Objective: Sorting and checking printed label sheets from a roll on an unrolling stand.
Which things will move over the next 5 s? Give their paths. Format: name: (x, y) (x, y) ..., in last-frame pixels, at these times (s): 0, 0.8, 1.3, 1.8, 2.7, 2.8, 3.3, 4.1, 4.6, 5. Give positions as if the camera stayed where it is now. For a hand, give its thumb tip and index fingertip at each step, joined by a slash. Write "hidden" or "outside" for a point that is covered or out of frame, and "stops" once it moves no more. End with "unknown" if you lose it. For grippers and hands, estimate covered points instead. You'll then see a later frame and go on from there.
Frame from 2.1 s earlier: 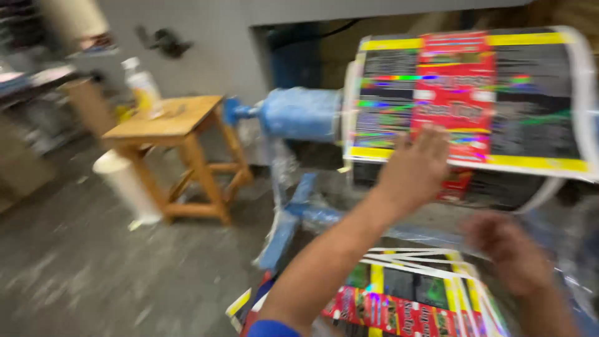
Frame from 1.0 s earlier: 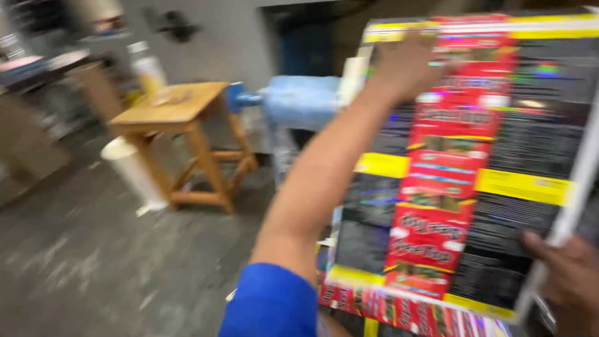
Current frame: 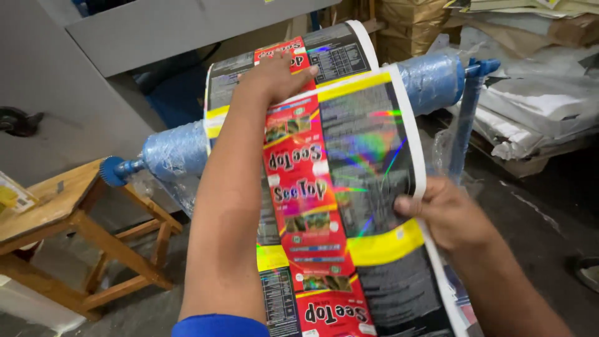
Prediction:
roll of printed label sheets: (295, 84) (300, 108) (309, 108) (303, 105) (288, 98) (294, 95) (295, 89) (295, 89) (295, 108) (289, 103)
SeeTop printed label sheet: (318, 253) (363, 249) (348, 288) (334, 280) (334, 280) (334, 280) (334, 280) (334, 280) hidden hidden
SeeTop printed label sheet: (290, 61) (288, 58) (292, 65) (299, 109) (310, 180) (314, 191) (324, 237) (310, 232) (340, 272) (328, 292)
left hand: (315, 71)/(283, 50) (275, 106)/(265, 75) (285, 118)/(271, 77) unknown
right hand: (404, 203)/(391, 198) (357, 227)/(357, 222) (355, 283)/(351, 257) (361, 173)/(351, 166) (369, 189)/(364, 186) (373, 205)/(367, 202) (429, 248)/(414, 225) (373, 253)/(367, 254) (360, 236)/(360, 229) (362, 275)/(360, 262)

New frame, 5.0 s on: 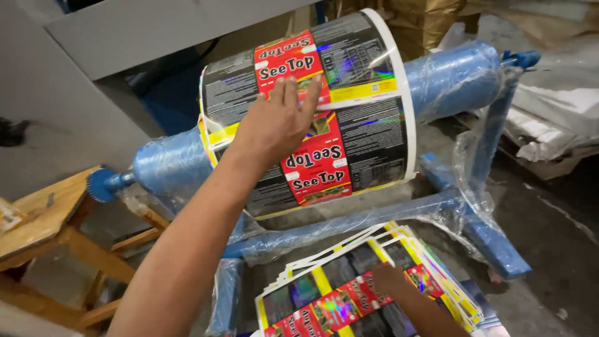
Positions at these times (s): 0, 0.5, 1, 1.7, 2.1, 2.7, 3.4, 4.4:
roll of printed label sheets: (304, 114) (304, 124) (303, 103) (310, 92) (310, 92) (310, 92) (322, 117) (304, 141)
SeeTop printed label sheet: (290, 66) (291, 80) (316, 154) (344, 271) (342, 267) (339, 253) (359, 293) outside
SeeTop printed label sheet: hidden hidden hidden (300, 65) (300, 65) (300, 65) (307, 63) (301, 114)
left hand: (302, 115)/(313, 77) (285, 140)/(283, 118) (327, 170)/(312, 139) (317, 74)/(284, 78) (343, 77)/(304, 65) (399, 94)/(349, 37) (284, 121)/(276, 88) (300, 189)/(295, 162)
right hand: (378, 286)/(376, 271) (391, 194)/(370, 200) (399, 146)/(385, 144) (446, 264)/(425, 236) (423, 268)/(409, 246) (408, 269)/(397, 257) (374, 247)/(371, 237) (426, 162)/(392, 169)

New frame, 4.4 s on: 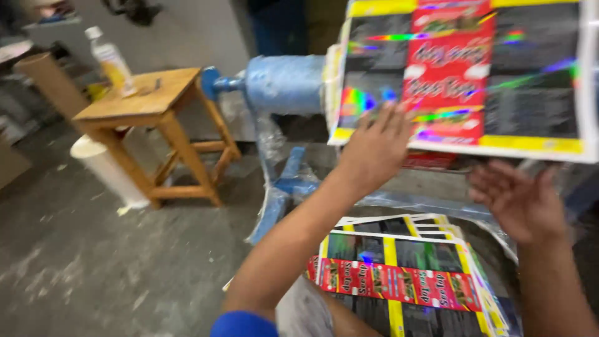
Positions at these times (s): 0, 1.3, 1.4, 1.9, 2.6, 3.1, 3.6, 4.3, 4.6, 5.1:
roll of printed label sheets: (459, 84) outside outside outside outside (525, 55) (488, 54) (465, 84) (475, 71) (492, 73)
SeeTop printed label sheet: (454, 61) (430, 252) (418, 248) (409, 221) (399, 251) (378, 271) stops
SeeTop printed label sheet: hidden (578, 1) (578, 1) (578, 1) (578, 1) outside outside (480, 48) (500, 27) (491, 95)
left hand: (395, 146)/(404, 117) (488, 50)/(458, 9) (498, 53)/(466, 4) (558, 79)/outside (499, 95)/(502, 2) (423, 85)/(435, 42) (454, 102)/(437, 56) (433, 62)/(408, 26) (430, 78)/(404, 38) (449, 93)/(417, 73)
right hand: (540, 171)/(491, 166) (564, 329)/(544, 274) (530, 315)/(516, 280) (475, 268)/(462, 257) (460, 259)/(467, 263) (406, 247)/(403, 234) (431, 222)/(427, 213) (514, 179)/(494, 170) (498, 182)/(491, 174) (504, 220)/(514, 203)

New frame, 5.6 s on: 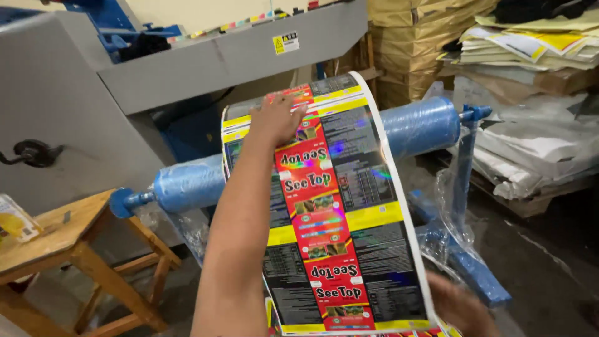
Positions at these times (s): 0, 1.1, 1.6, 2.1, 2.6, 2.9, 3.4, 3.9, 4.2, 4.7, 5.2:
roll of printed label sheets: (299, 131) (302, 148) (302, 148) (315, 146) (330, 145) (299, 152) (293, 149) (295, 130) (313, 136) stops
SeeTop printed label sheet: (321, 227) (333, 282) (316, 254) (347, 299) outside outside outside hidden hidden hidden hidden
SeeTop printed label sheet: (292, 96) (295, 118) (295, 118) (305, 122) (315, 125) (298, 137) (305, 204) (321, 270) (327, 289) (326, 282) (332, 317)
SeeTop printed label sheet: hidden hidden hidden hidden hidden hidden hidden (291, 108) (303, 114) stops
left hand: (306, 109)/(291, 93) (372, 141)/(333, 95) (355, 149)/(325, 103) unknown
right hand: (438, 296)/(405, 278) (400, 271)/(388, 270) (368, 315)/(372, 317) unknown

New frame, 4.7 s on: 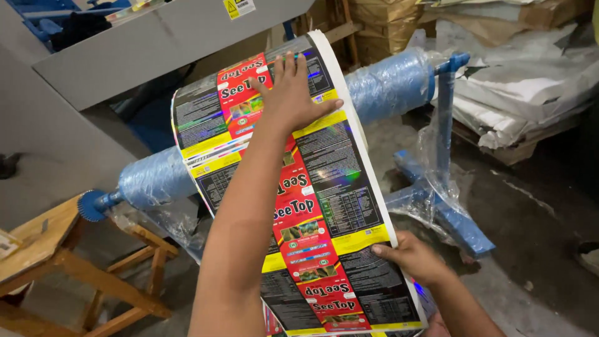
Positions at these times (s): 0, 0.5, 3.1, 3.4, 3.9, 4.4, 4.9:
roll of printed label sheets: (262, 112) (262, 112) hidden (248, 126) (248, 126) (252, 139) (241, 141)
SeeTop printed label sheet: (309, 253) (321, 282) hidden outside outside outside hidden
SeeTop printed label sheet: (253, 89) (253, 89) (349, 206) (304, 265) (298, 257) (344, 287) outside
SeeTop printed label sheet: hidden hidden hidden (236, 103) (236, 103) (236, 94) (232, 117)
right hand: (374, 252)/(364, 247) (371, 273)/(376, 272) (375, 270)/(369, 260) (365, 257)/(357, 250) (360, 250)/(354, 246) (365, 250)/(362, 238) (353, 231)/(346, 231)

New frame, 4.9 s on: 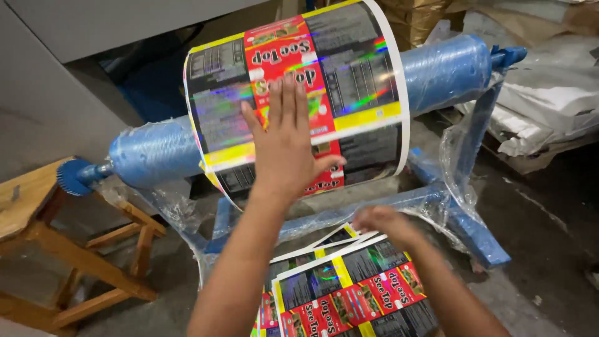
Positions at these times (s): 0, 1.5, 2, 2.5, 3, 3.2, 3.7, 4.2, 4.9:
roll of printed label sheets: (298, 103) (309, 85) (309, 85) (301, 119) (306, 108) (303, 113) (300, 108) (297, 88) (298, 82)
SeeTop printed label sheet: (290, 75) (335, 280) (332, 246) (327, 281) (351, 292) (329, 302) (329, 302) hidden hidden
SeeTop printed label sheet: hidden (299, 61) (299, 61) (289, 90) (295, 76) (288, 79) (306, 134) (338, 222) (385, 334)
left hand: (346, 164)/(296, 87) (319, 68)/(290, 65) (380, 105)/(332, 51) (366, 119)/(322, 62) (318, 132)/(300, 79) (313, 145)/(306, 102) (343, 201)/(318, 147) (341, 44)/(317, 19) (362, 62)/(324, 25)
right hand: (367, 217)/(359, 217) (432, 252)/(413, 242) (391, 246)/(382, 242) (378, 263)/(377, 260) (350, 239)/(343, 220) (402, 153)/(366, 170) (389, 166)/(382, 167) (412, 234)/(397, 219) (443, 236)/(426, 218)

